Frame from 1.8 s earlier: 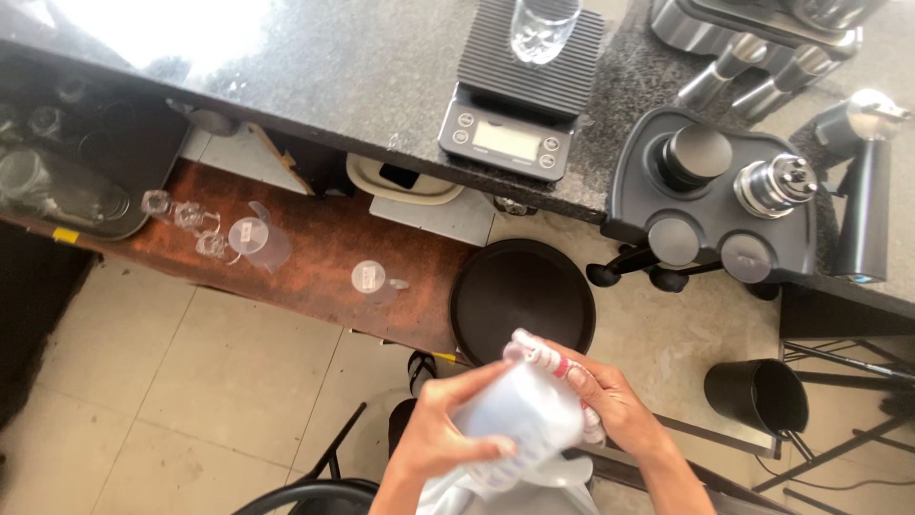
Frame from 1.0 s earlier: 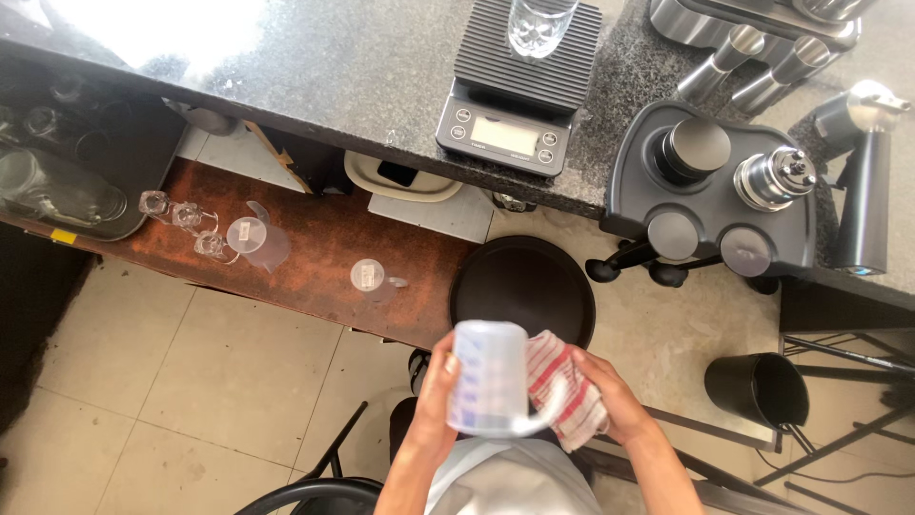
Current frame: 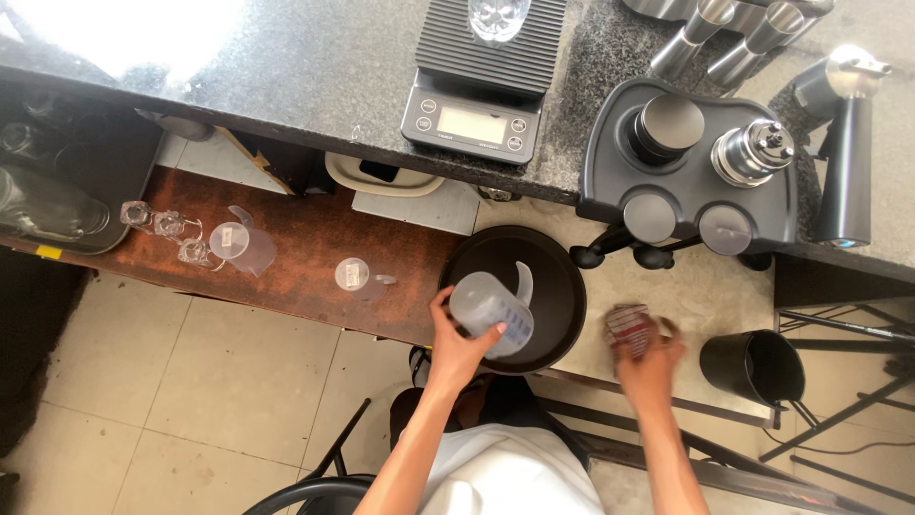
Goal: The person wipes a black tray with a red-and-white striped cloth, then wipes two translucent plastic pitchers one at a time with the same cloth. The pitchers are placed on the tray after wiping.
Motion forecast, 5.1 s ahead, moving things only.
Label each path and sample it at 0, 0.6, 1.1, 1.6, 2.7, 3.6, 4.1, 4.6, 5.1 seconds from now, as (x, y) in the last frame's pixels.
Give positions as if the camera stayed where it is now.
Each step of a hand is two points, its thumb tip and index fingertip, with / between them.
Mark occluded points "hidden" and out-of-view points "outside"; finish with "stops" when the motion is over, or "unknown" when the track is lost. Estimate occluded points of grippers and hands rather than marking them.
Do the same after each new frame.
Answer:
translucent pitcher with blue markings: (490, 313) (514, 267) (515, 255) stops
left hand: (500, 328)/(450, 288) (511, 296)/(502, 242) (497, 273)/(501, 220) (489, 289)/(482, 252) (485, 307)/(485, 274) (436, 386)/(447, 378) (403, 396)/(413, 387) (323, 344)/(324, 325) (247, 253)/(218, 213)
right hand: (621, 348)/(641, 315) (528, 329)/(540, 276) (522, 321)/(535, 268) (552, 308)/(570, 268) (542, 327)/(545, 284) (487, 403)/(478, 403) (464, 405)/(449, 396) (418, 391)/(402, 381) (379, 335)/(368, 327)

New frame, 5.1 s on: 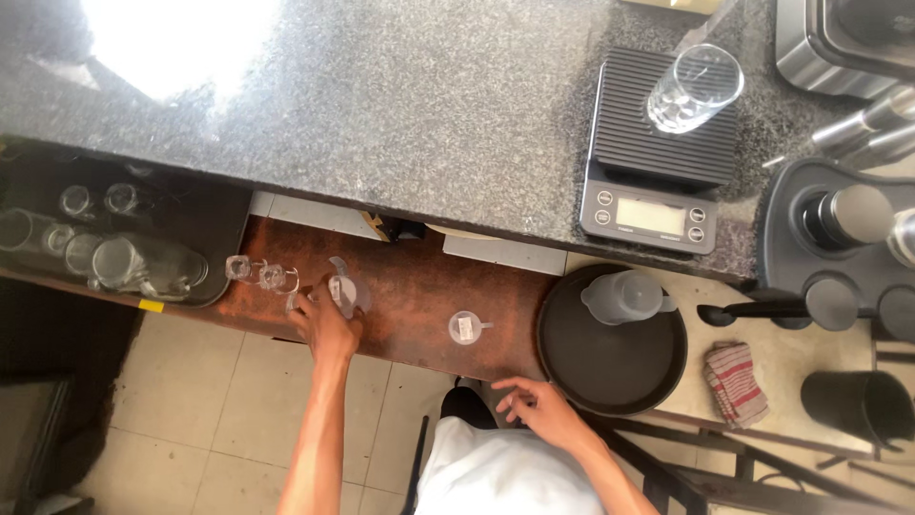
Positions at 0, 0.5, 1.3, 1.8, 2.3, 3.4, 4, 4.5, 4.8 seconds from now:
red-and-white striped cloth: (735, 383) (735, 383) (721, 363) (721, 368) (740, 453) (716, 457) (731, 468) (724, 465) (703, 497)
translucent pitcher with white sticker: (347, 295) (356, 307) (550, 421) (635, 442) (693, 451) (728, 440) (734, 467) (722, 459) (705, 443)
left hand: (357, 315)/(326, 277) (360, 319)/(328, 280) (528, 407)/(541, 367) (629, 441)/(616, 378) (714, 467)/(663, 380) (775, 475)/(717, 379) (759, 473)/(703, 380) (748, 472)/(700, 390) (711, 441)/(686, 384)
right hand: (513, 402)/(495, 391) (536, 405)/(523, 392) (713, 402)/(741, 360) (725, 383)/(737, 359) outside/(812, 463) outside/(815, 476) outside/(811, 478) outside/(795, 478) outside/(768, 514)

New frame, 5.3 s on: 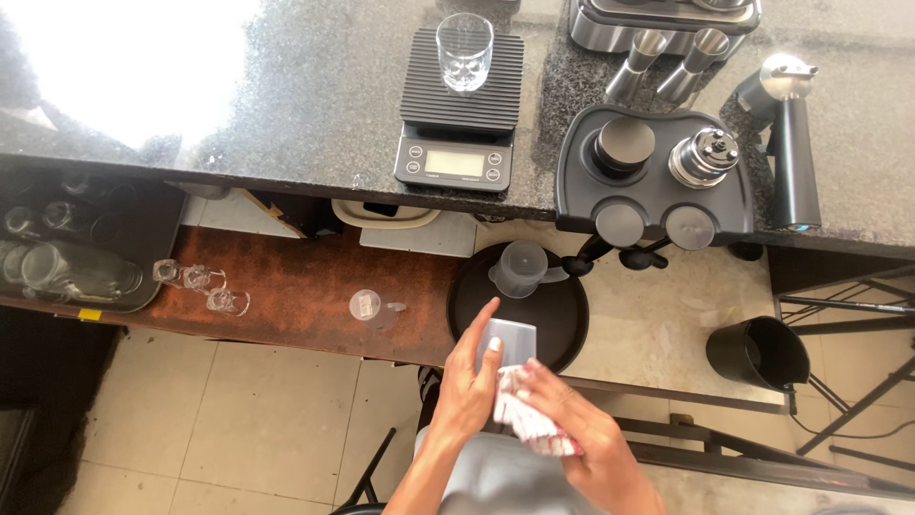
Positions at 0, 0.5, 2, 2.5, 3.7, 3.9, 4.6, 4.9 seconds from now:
red-and-white striped cloth: (530, 413) (526, 421) (549, 405) (565, 381) (566, 364) (556, 387) (534, 410) (525, 386)
translucent pitcher with white sticker: (509, 355) (510, 362) (496, 368) (509, 355) (532, 366) (507, 353) stops
left hand: (500, 341)/(495, 303) (502, 351)/(499, 309) (484, 380)/(477, 327) (470, 347)/(488, 322) (494, 357)/(510, 328) (484, 348)/(491, 318) (489, 348)/(488, 319) (492, 350)/(489, 320)
right hand: (559, 435)/(522, 389) (541, 434)/(519, 400) (549, 413)/(540, 397) (577, 414)/(564, 363) (572, 395)/(560, 341) (568, 422)/(546, 365) (553, 428)/(526, 388) (551, 412)/(520, 374)

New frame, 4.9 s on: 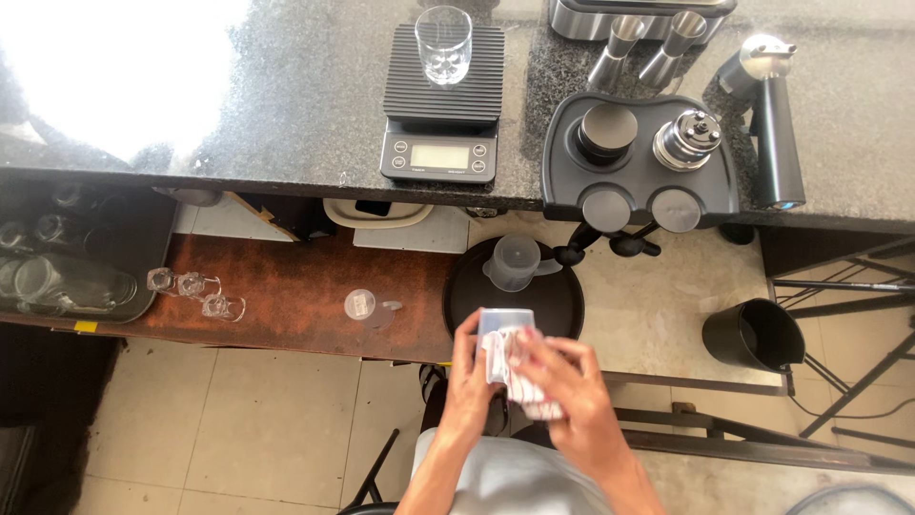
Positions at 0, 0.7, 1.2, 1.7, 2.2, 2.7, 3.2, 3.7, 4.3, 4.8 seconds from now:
red-and-white striped cloth: (520, 373) (547, 382) (570, 361) (541, 388) (546, 375) (541, 375) (553, 372) (584, 362) (557, 373) (568, 393)
translucent pitcher with white sticker: (505, 343) (501, 342) (533, 351) (521, 353) (517, 373) (510, 369) (516, 373) (507, 358) (512, 377) (515, 388)
left hand: (487, 340)/(484, 312) (461, 338)/(487, 316) (450, 336)/(466, 319) (501, 355)/(499, 316) (508, 360)/(505, 324) (494, 352)/(496, 317) (497, 359)/(497, 312) (521, 397)/(499, 312) (526, 416)/(505, 318) (530, 432)/(517, 328)
right hand: (548, 398)/(515, 361) (540, 411)/(537, 361) (564, 379)/(568, 339) (536, 406)/(525, 373) (556, 405)/(540, 354) (552, 400)/(536, 356) (557, 392)/(547, 351) (585, 378)/(576, 339) (568, 395)/(547, 350) (571, 410)/(548, 376)

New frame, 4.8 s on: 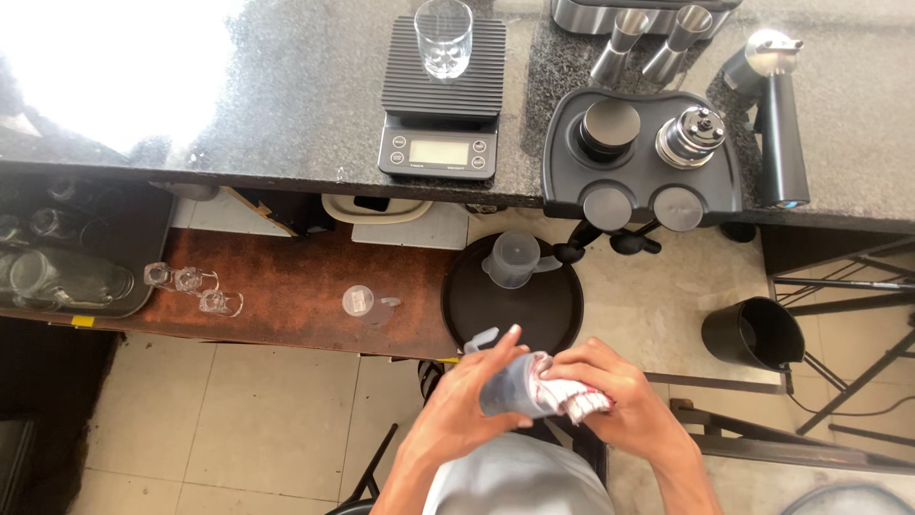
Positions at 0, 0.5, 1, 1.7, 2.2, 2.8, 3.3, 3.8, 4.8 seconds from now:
red-and-white striped cloth: (566, 391) (563, 371) (563, 366) (559, 389) (570, 395) (560, 381) (571, 374) (561, 403) (551, 372)
translucent pitcher with white sticker: (513, 386) (508, 374) (513, 379) (513, 385) (507, 369) (517, 384) (513, 369) (512, 360) (511, 371)
left hand: (528, 430)/(515, 326) (525, 416)/(500, 318) (526, 426)/(510, 322) (528, 431)/(515, 321) (522, 410)/(498, 308) (538, 434)/(510, 311) (530, 410)/(495, 304) (522, 397)/(510, 312) (526, 414)/(497, 308)
right hand: (570, 408)/(546, 374) (557, 390)/(546, 356) (561, 386)/(547, 351) (566, 409)/(542, 373) (577, 414)/(549, 393) (562, 403)/(536, 356) (583, 392)/(555, 350) (551, 398)/(546, 389) (555, 389)/(537, 363)

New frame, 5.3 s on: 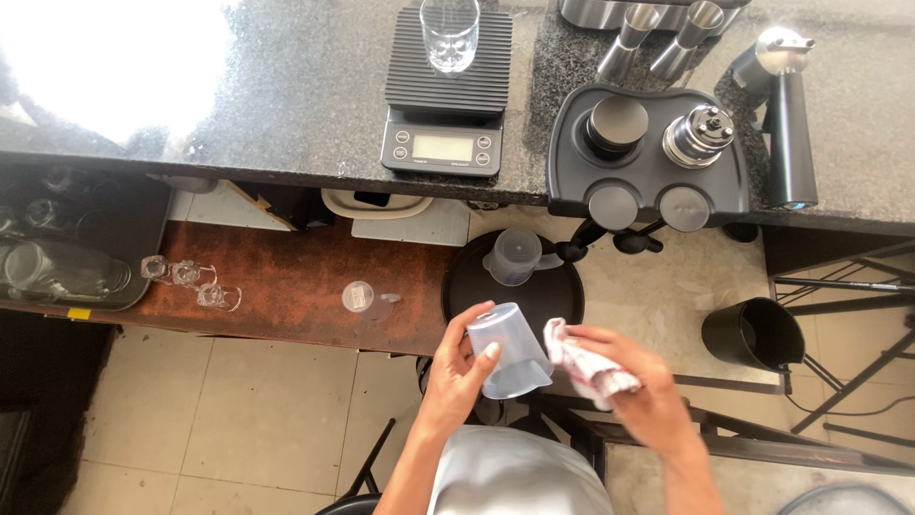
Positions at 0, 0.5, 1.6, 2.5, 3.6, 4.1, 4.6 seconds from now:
red-and-white striped cloth: (588, 366) (553, 398) (550, 371) (558, 409) (554, 400) (573, 388) (578, 391)
translucent pitcher with white sticker: (508, 352) (493, 346) (510, 371) (495, 343) (511, 343) stops
left hand: (500, 348)/(490, 307) (485, 332)/(479, 311) (480, 333)/(505, 340) (488, 332)/(485, 305) (510, 363)/(500, 311) (505, 375)/(502, 313) (507, 373)/(502, 312)
right hand: (580, 379)/(568, 343) (556, 418)/(537, 378) (563, 396)/(537, 354) (567, 411)/(537, 385) (550, 383)/(537, 374) (576, 358)/(561, 351) (587, 369)/(570, 347)

